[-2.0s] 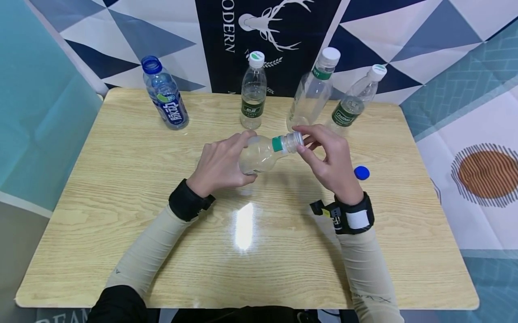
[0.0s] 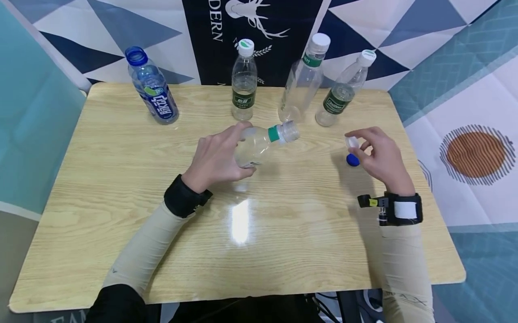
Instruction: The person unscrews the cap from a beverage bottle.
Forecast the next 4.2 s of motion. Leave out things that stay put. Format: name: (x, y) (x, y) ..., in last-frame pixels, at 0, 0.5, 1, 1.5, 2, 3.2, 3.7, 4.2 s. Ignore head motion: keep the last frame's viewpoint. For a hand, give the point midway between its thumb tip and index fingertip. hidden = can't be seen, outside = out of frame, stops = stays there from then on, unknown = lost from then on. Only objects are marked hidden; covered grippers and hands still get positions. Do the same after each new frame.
clear bottle with green neck band and white label: (251, 146) (251, 146) (251, 147) (247, 143) (240, 136) (205, 85) (202, 80) (202, 81)
plain white bottle cap: (352, 142) (339, 155) (341, 156) (343, 157) stops
left hand: (262, 148) (263, 148) (263, 149) (260, 145) (253, 137) (216, 78) (213, 75) (206, 74)
right hand: (356, 142) (348, 155) (349, 157) (313, 139) (288, 132) (292, 136) stops

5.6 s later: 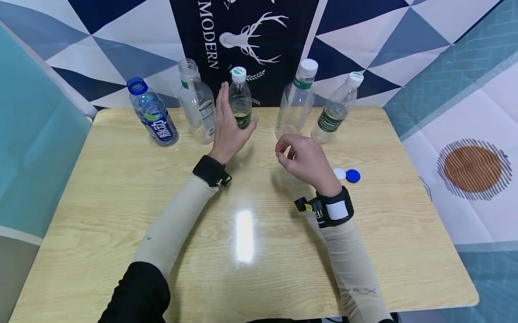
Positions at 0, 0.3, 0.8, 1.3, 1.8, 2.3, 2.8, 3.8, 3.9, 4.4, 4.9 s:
small water bottle with dark green label: (240, 105) (240, 102) (243, 101) (244, 123) (240, 152) (245, 166) (244, 167) (242, 169) stops
white bottle cap with green logo: (239, 74) (239, 74) (244, 71) (257, 94) (264, 130) (275, 156) stops
left hand: (250, 100) (248, 94) (250, 97) (254, 119) (253, 149) (257, 159) (258, 161) (255, 161) (254, 160) (256, 162) (258, 168)
right hand: (288, 153) (290, 153) (291, 151) (291, 150) (287, 136) (287, 150) (291, 154) (292, 150) (291, 151) (291, 152) (290, 155)

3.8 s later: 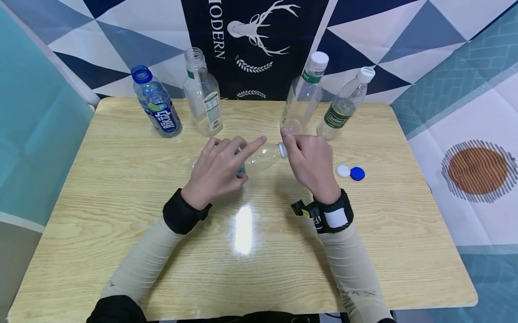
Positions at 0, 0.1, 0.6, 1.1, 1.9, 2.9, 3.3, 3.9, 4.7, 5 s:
white bottle cap with green logo: (285, 150) (284, 149) (283, 149) (283, 153) (284, 150) (285, 143) (283, 145) (284, 143) (294, 143) (348, 145)
right hand: (301, 146) (300, 146) (299, 148) (299, 152) (301, 148) (291, 141) (290, 138) (291, 144) (300, 143) (352, 145)

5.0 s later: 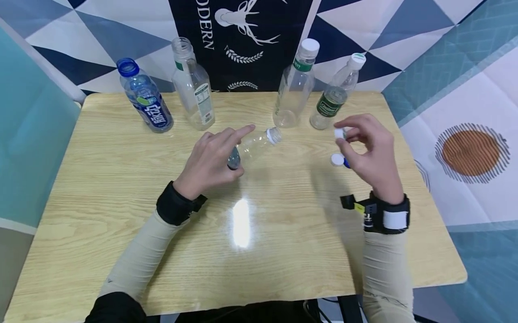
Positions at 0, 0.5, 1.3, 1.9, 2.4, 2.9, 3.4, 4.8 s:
small water bottle with dark green label: (241, 153) (241, 152) (240, 149) (230, 137) (228, 132) (232, 97) (241, 87) (242, 90)
white bottle cap with green logo: (340, 134) (346, 169) (342, 171) stops
left hand: (255, 147) (255, 147) (253, 144) (242, 133) (240, 127) (246, 94) (256, 83) (234, 134)
right hand: (344, 134) (353, 169) (342, 165) (288, 133) (294, 132) (302, 131) (301, 132) (284, 136)

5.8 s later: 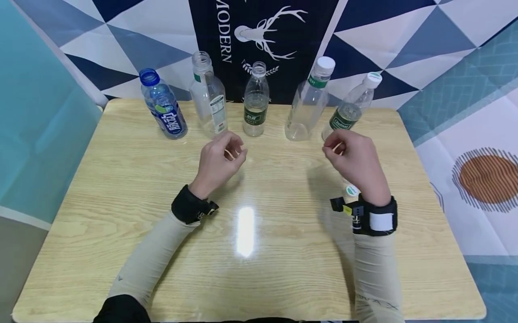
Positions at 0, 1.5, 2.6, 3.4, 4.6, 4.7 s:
tall clear bottle with green neck band: (308, 102) (316, 103) (269, 151) (251, 157) (254, 163) (254, 162)
wide white bottle cap: (325, 66) (338, 71) (307, 126) hidden (302, 148) (301, 147)
left hand: (252, 149) (325, 103) (282, 148) (267, 151) (272, 162) (272, 161)
right hand: (335, 147) (354, 143) (322, 135) (317, 148) stops

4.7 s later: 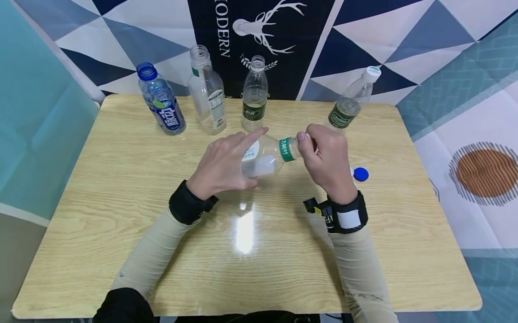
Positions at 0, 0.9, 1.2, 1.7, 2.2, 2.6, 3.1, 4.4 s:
wide white bottle cap: (301, 141) (302, 142) (302, 137) (304, 134) (302, 137) (306, 135) (307, 137) (335, 141)
right hand: (315, 143) (314, 142) (310, 137) (306, 130) (313, 132) (312, 134) (311, 134) (341, 142)

